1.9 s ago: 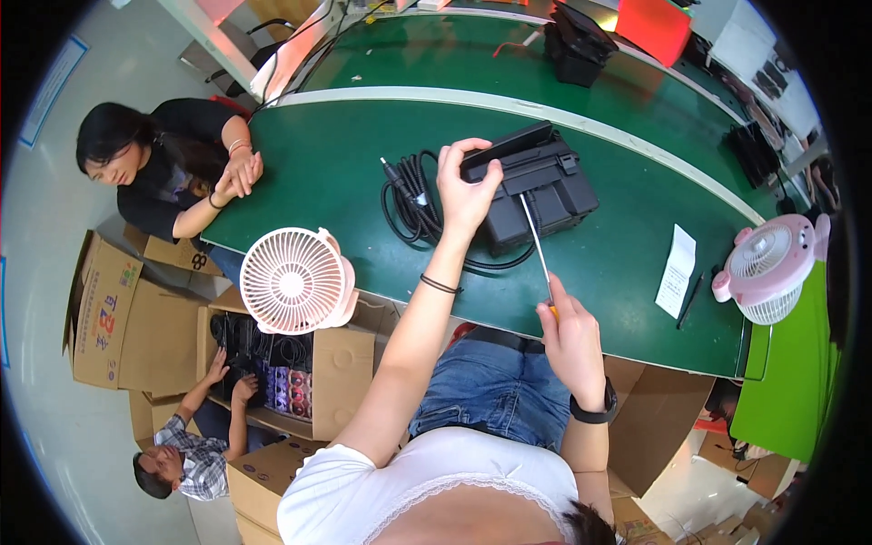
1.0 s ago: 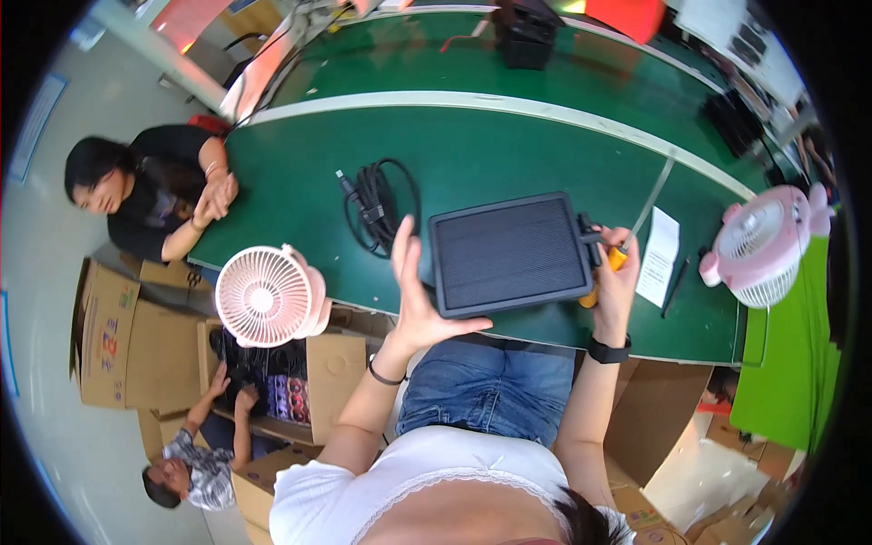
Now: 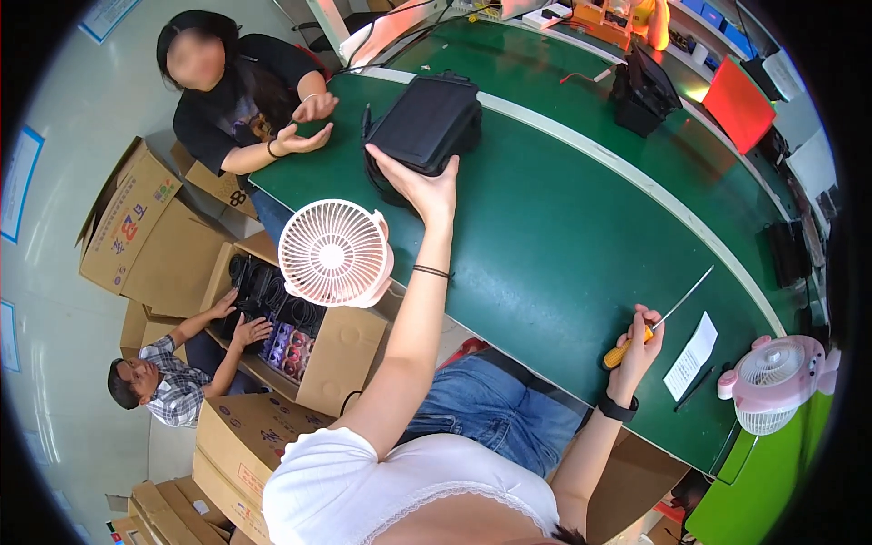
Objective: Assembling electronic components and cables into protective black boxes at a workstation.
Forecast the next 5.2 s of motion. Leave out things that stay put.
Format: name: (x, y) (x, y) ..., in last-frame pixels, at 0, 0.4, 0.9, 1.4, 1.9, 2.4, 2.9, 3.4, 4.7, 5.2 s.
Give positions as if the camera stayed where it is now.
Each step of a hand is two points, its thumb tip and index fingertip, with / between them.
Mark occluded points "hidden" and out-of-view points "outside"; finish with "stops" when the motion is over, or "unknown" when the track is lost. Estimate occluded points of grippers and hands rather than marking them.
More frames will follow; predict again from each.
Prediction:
yellow-handled screwdriver: (654, 326) (649, 328) (648, 336) (637, 343) (644, 335) (638, 349) (628, 353) stops
black box with solar panel: (643, 91) (643, 91) (643, 91) (633, 89) (642, 119) (603, 267) (618, 287) (607, 285) (598, 285) (598, 283)
coiled black cable: (388, 174) (305, 146) stops
red wire with white connector: (599, 76) (599, 76) (599, 76) (599, 76) (599, 76) (599, 76) (599, 76) hidden (524, 272) (580, 308)
left hand: (460, 160)/(373, 146) (556, 308)/(569, 281) (598, 225)/(605, 199) (615, 78)/(597, 81) (607, 108)/(598, 106) (563, 386)/(577, 339) (574, 253)/(609, 218) (601, 322)/(627, 276) (525, 266)/(555, 251) (571, 305)/(612, 289)
right hand: (641, 313)/(644, 313) (635, 318)/(638, 316) (633, 325)/(638, 323) (621, 333)/(630, 331) (627, 322)/(637, 319) (630, 339)/(638, 327) (605, 344)/(630, 331) (610, 350)/(631, 336) stops

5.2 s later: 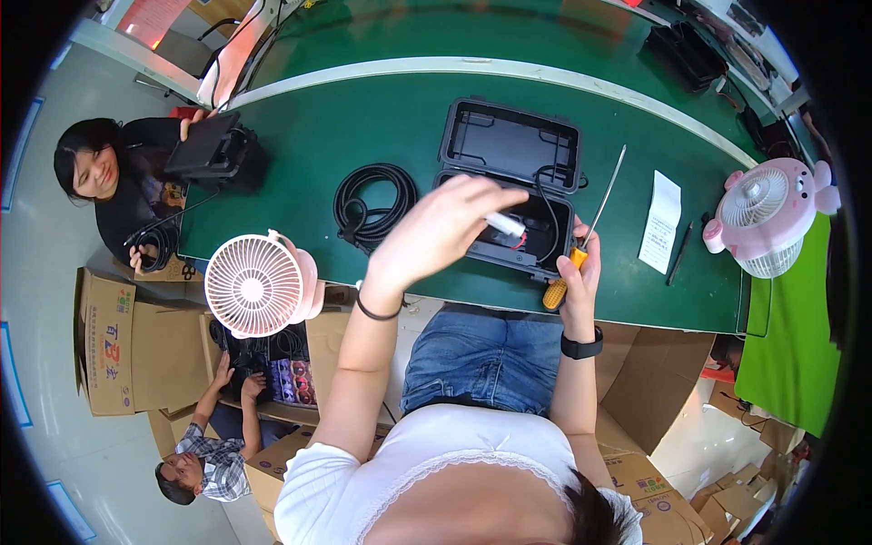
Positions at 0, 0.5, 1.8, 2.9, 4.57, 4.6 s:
yellow-handled screwdriver: (583, 245) (585, 244) (612, 151) (610, 193) (564, 216) (569, 213)
black box with solar panel: (507, 191) (506, 195) (507, 179) (503, 172) (480, 168) (479, 168)
red wire with white connector: (504, 223) (467, 199) (496, 226) (458, 204) hidden hidden
left hand: (486, 227)/(520, 190) (438, 282)/(426, 258) (473, 264)/(473, 213) (523, 248)/(529, 232) (442, 186)/(385, 141) (443, 187)/(391, 142)
right hand: (558, 256)/(574, 229) (561, 256)/(576, 229) (571, 161)/(597, 151) (567, 213)/(603, 192) (527, 213)/(559, 212) (525, 213)/(557, 211)

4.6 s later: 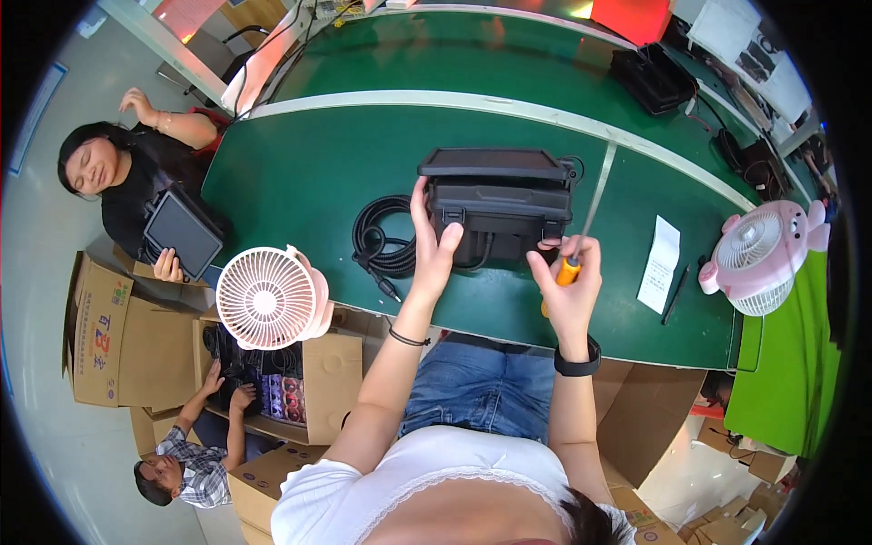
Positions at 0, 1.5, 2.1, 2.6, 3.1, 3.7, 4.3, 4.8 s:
yellow-handled screwdriver: (576, 255) (580, 202) (556, 286) (539, 273) (532, 277) (534, 281) (511, 289) (508, 296)
black box with solar panel: (497, 207) (506, 182) (492, 172) stops
left hand: (462, 222)/(414, 174) (523, 199)/(533, 155) (457, 150)/(462, 145) (462, 166)/(440, 140) (460, 167)/(441, 143) (469, 177)/(446, 144) (466, 179)/(450, 152) (467, 180)/(453, 158)
right hand: (536, 252)/(565, 252) (551, 194)/(566, 165) (551, 292)/(559, 251) (535, 285)/(539, 245) (525, 287)/(534, 248) (522, 289)/(525, 251) (505, 299)/(507, 261) (505, 296)/(503, 260)

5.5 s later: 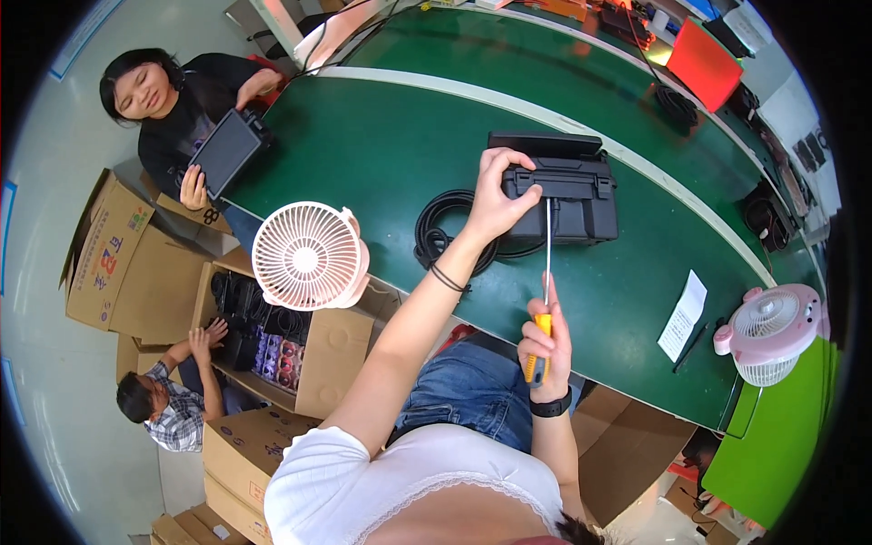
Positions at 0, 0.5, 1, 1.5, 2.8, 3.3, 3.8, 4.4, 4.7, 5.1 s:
yellow-handled screwdriver: (545, 307) (541, 310) (648, 321) (665, 281) (636, 365) (663, 319) (668, 292) (666, 305) (664, 288) (663, 288)
black box with solar panel: (556, 191) (559, 190) (562, 210) (564, 258) (540, 282) (579, 281) (583, 246) (578, 241) stops
left hand: (537, 191)/(529, 169) (533, 192)/(525, 173) (536, 219)/(529, 195) (528, 328)/(505, 278) (455, 250)/(476, 212) (525, 287)/(505, 237) (518, 187)/(532, 190) (509, 244)/(515, 213) (547, 203)/(538, 182) (536, 160)/(543, 171)
right hand: (561, 305)/(547, 276) (558, 304)/(528, 294) (628, 312)/(633, 305) (640, 270)/(656, 271) (588, 349)/(626, 355) (648, 302)/(656, 311) (648, 273)/(659, 282) (640, 275)/(656, 294) (644, 264)/(655, 281) (637, 261)/(653, 280)

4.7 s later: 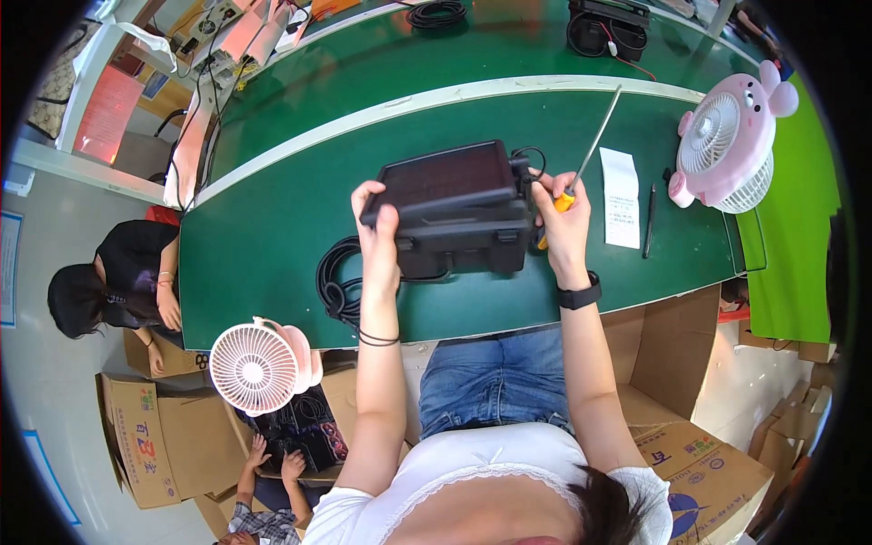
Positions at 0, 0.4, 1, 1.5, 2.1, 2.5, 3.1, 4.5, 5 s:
yellow-handled screwdriver: (570, 191) (564, 193) (573, 209) (554, 207) (564, 226) (572, 226) (566, 220) (560, 199) (568, 200)
black box with solar panel: (450, 211) (444, 216) (451, 244) (430, 247) (430, 258) (433, 247) (445, 243) (396, 247) (236, 205)
coiled black cable: (345, 281) (345, 281) (345, 281) (345, 281) (345, 281) (345, 281) (345, 281) (345, 281) (230, 279)
left hand: (384, 209)/(379, 189) (358, 176)/(382, 174) (436, 317)/(385, 266) (339, 220)/(366, 210) (341, 220)/(373, 209) (354, 273)/(361, 232) (379, 272)/(362, 226) (428, 299)/(350, 276) (274, 209)/(214, 240)
right hand: (532, 184)/(555, 190) (518, 188)/(549, 194) (533, 204)/(560, 208) (506, 209)/(540, 211) (503, 228)/(543, 229) (515, 224)/(553, 229) (524, 217)/(553, 224) (530, 187)/(547, 201) (540, 193)/(553, 204)

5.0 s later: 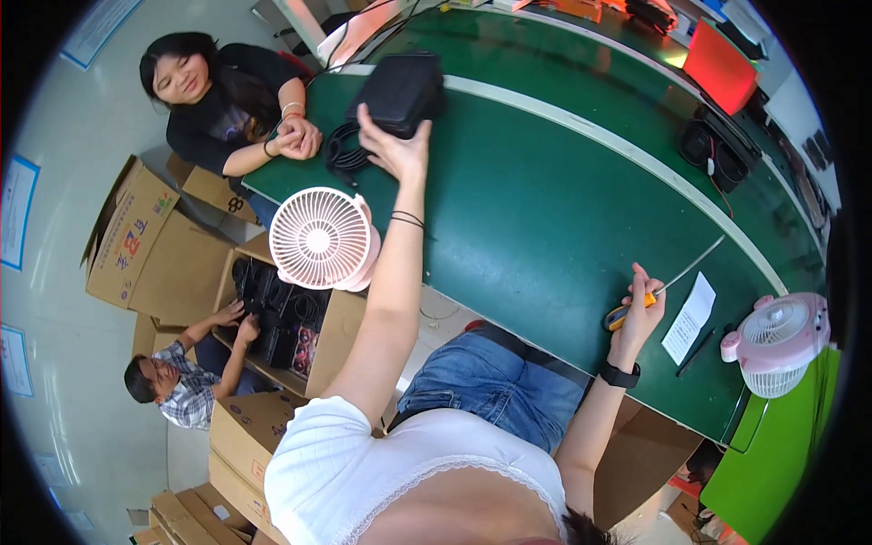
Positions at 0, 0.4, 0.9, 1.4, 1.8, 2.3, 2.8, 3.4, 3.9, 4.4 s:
yellow-handled screwdriver: (657, 293) (659, 297) (713, 210) (723, 192) (716, 197) (663, 273) (619, 333) (616, 333) (618, 330) (634, 315)
black box with solar panel: (717, 147) (717, 147) (717, 147) (705, 137) (695, 139) (602, 223) (584, 251) (592, 241) stops
coiled black cable: (350, 149) (341, 132) (341, 132) (341, 132) (341, 132) (341, 132) (341, 132) (341, 132) (341, 132) hidden
coiled black cable: hidden hidden (697, 146) (697, 146) (697, 146) (697, 146) (697, 146) (697, 146) (583, 284) (436, 208)
left hand: (427, 124)/(358, 108) (456, 150)/(396, 131) (524, 305)/(536, 283) (511, 306)/(524, 293) (517, 297)/(528, 286) (549, 292)/(551, 258) (543, 265)/(547, 170) (556, 155)/(555, 122) (594, 297)/(622, 258) (421, 216)/(404, 186)
right hand: (642, 273)/(644, 288) (647, 272)/(650, 288) (722, 189)/(724, 188) (723, 156)/(724, 171) (710, 175)/(711, 182) (643, 262)/(645, 248) (602, 314)/(624, 298) (598, 316)/(623, 300) (596, 312)/(622, 296) (617, 296)/(639, 278)

